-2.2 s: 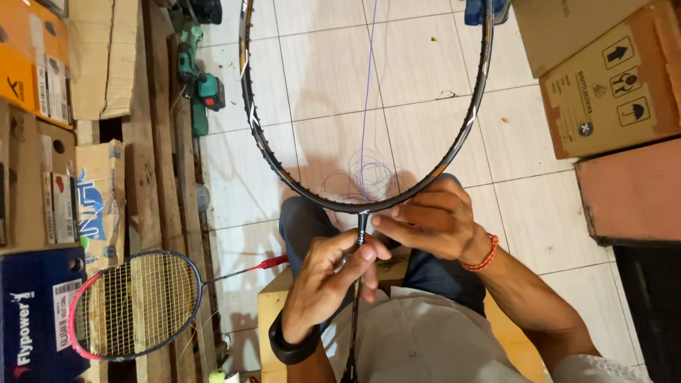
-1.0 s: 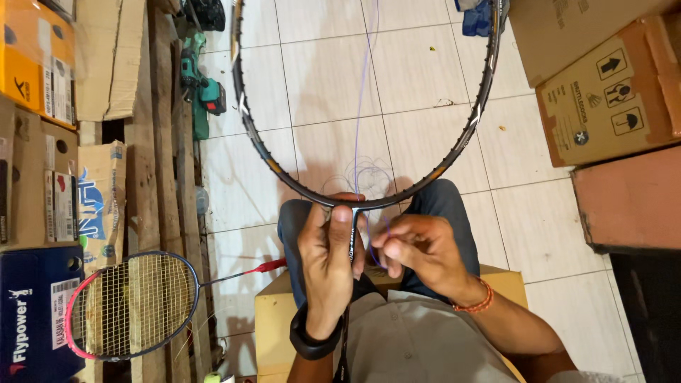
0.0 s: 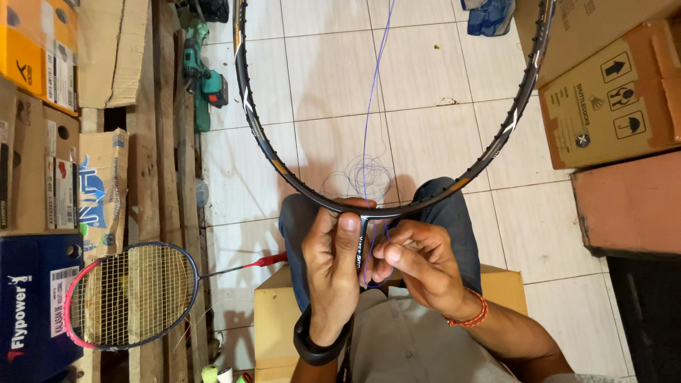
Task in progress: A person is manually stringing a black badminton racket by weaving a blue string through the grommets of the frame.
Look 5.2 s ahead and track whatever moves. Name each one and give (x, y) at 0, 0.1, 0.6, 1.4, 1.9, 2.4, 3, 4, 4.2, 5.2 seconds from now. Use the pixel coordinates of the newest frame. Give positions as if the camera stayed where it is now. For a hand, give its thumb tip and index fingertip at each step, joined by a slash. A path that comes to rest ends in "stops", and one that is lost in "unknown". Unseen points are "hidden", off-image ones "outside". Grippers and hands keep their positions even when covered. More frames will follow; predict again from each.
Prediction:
black badminton racket: (364, 215) (365, 215) (350, 231) (341, 297) (338, 306) (340, 307) (335, 303) (335, 301) (320, 252) (356, 218)
blue racket string: (365, 138) (367, 139) (373, 152) (387, 186) (385, 189) (382, 188) (389, 176) (383, 187) (341, 148) (368, 114)
left hand: (349, 219)/(371, 212) (349, 219)/(371, 212) (361, 238)/(358, 209) (353, 299)/(361, 293) (354, 307)/(359, 302) (352, 309)/(360, 302) (348, 305)/(355, 296) (351, 304)/(358, 298) (334, 257)/(344, 249) (375, 218)/(359, 256)
right hand: (388, 249)/(378, 255) (388, 248)/(378, 256) (388, 226)/(376, 223) (422, 98)/(406, 93) (404, 121)/(411, 130) (408, 137)/(399, 119) (578, 68)/(567, 66) (418, 82)/(415, 82) (402, 104)/(418, 73) (389, 184)/(383, 196)

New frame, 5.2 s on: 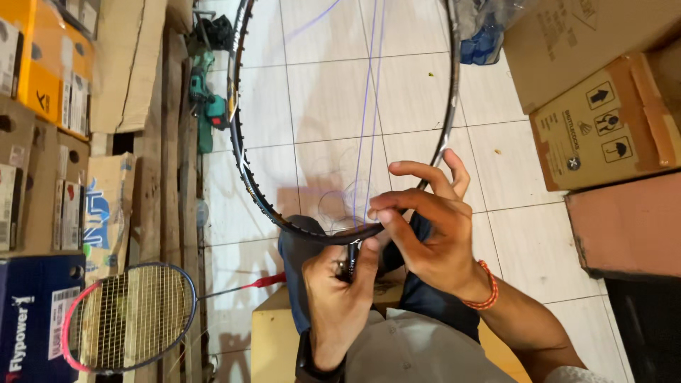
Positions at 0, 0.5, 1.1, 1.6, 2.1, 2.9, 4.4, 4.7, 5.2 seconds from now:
black badminton racket: (353, 239) (355, 246) (346, 242) (343, 242) (321, 229) (327, 219) (325, 208) (250, 200) (328, 198)
blue racket string: (364, 144) (369, 152) (360, 152) (353, 150) (338, 148) (335, 137) (333, 131) (269, 132) (335, 115)
left hand: (371, 240)/(355, 276) (375, 247)/(379, 253) (375, 271)/(379, 275) (370, 268)/(370, 284) (343, 231)/(352, 242) (343, 220)/(344, 214) (342, 208)/(345, 213) (272, 201)/(279, 217) (348, 199)/(349, 211)
right hand: (383, 208)/(378, 219) (380, 218)/(376, 217) (370, 264)/(372, 262) (372, 251)/(369, 253) (414, 234)/(406, 227) (363, 214)/(368, 244) (361, 211)/(383, 239) (369, 236)/(383, 242) (375, 208)/(362, 240)

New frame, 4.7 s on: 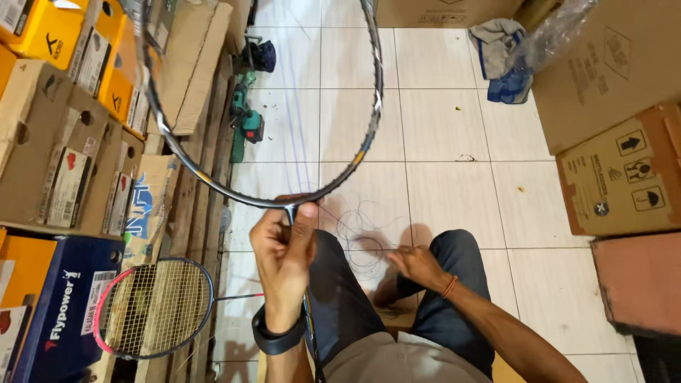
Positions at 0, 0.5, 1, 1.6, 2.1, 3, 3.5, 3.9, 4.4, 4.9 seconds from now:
black badminton racket: (291, 205) (361, 209) (326, 202) (338, 211) (333, 220) (362, 232) (362, 234) (380, 258) (370, 309) (370, 320)
blue racket string: (301, 149) (371, 136) (328, 137) (339, 138) (344, 148) (378, 150) (378, 150) (409, 157) (414, 202) (416, 209)
left hand: (310, 207)/(314, 224) (379, 211)/(379, 223) (345, 205)/(363, 211) (355, 215)/(360, 223) (351, 224)/(351, 243) (380, 241)/(386, 244) (382, 244)/(384, 252) (401, 257)/(387, 214) (390, 311)/(405, 311) (392, 321)/(403, 321)
right hand: (387, 256)/(400, 263) (401, 224)/(386, 254) (376, 245)/(381, 229) (369, 273)/(359, 287) (480, 230)/(453, 216) (406, 269)/(392, 269) (400, 267)/(388, 267) (402, 247)/(397, 244) (449, 154)/(440, 157) (445, 168)/(438, 171)

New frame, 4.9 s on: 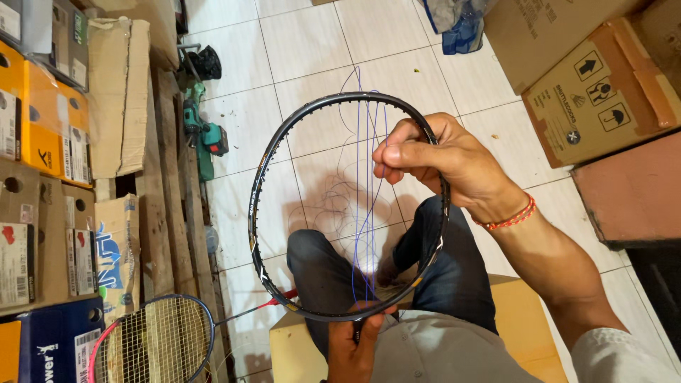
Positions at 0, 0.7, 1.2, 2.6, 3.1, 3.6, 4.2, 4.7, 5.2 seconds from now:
black badminton racket: (356, 317) (356, 319) (355, 320) (347, 318) (350, 323) (352, 321) (349, 316) (344, 252) (342, 255)
blue racket string: (368, 202) (367, 201) (366, 205) (355, 205) (358, 199) (358, 200) (351, 197) (338, 142) (333, 143)
left hand: (377, 313)/(391, 309) (377, 314)/(388, 309) (376, 316)/(387, 308) (366, 314)/(377, 304) (370, 317)/(379, 309) (373, 316)/(382, 308) (370, 310)/(380, 305) (359, 251)/(381, 239) (361, 254)/(363, 283)
right hand: (388, 153)/(382, 157) (387, 152)/(383, 156) (384, 150)/(380, 151) (471, 55)/(459, 63) (417, 68)/(423, 39) (409, 73)/(408, 50) (381, 100)/(381, 95) (375, 120)/(364, 103) (380, 242)/(377, 230)

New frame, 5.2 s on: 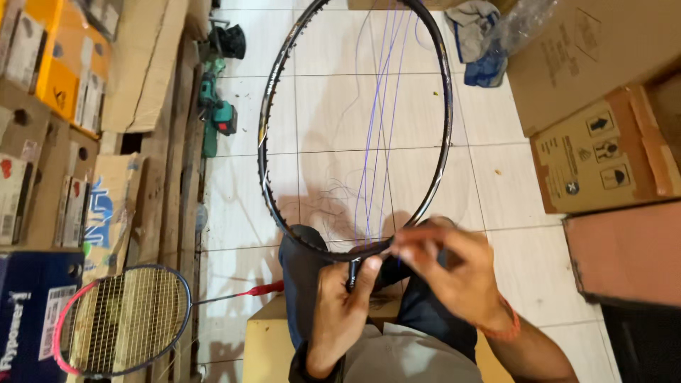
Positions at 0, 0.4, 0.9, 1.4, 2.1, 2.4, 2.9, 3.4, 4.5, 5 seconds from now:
black badminton racket: (353, 257) (363, 269) (365, 270) (353, 261) (302, 251) (278, 255) (278, 252) (302, 255) (276, 254) (263, 260)
blue racket string: (373, 144) (390, 154) (393, 155) (368, 161) (318, 145) (301, 163) (311, 150) (327, 174) (296, 172) (306, 209)
left hand: (374, 260)/(368, 290) (387, 268)/(359, 305) (389, 269)/(368, 303) (390, 268)/(379, 286) (321, 254)/(325, 267) (295, 256)/(298, 250) (296, 252)/(309, 261) (320, 259)/(328, 259) (298, 252)/(306, 248) (287, 263)/(302, 260)
right hand: (403, 251)/(400, 238) (403, 231)/(398, 225) (403, 233)/(401, 227) (401, 252)/(404, 243) (395, 236)/(396, 251) (393, 191)/(388, 191) (376, 221)/(384, 231) (365, 247)/(390, 263) (368, 218)/(362, 211) (333, 279)/(362, 290)

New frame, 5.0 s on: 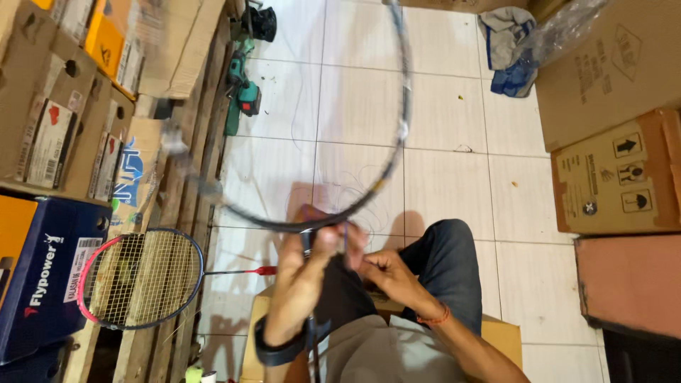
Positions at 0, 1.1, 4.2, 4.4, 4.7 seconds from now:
black badminton racket: (306, 228) (356, 245) hidden (335, 316) (359, 276)
blue racket string: (335, 191) (390, 147) (399, 193) (401, 194) (394, 161)
left hand: (331, 232)/(341, 234) (384, 246)/(389, 243) unknown
right hand: (353, 263)/(382, 277) (409, 245)/(414, 246) (495, 106)/(498, 86) (468, 120)/(466, 112) (437, 137)/(461, 114)

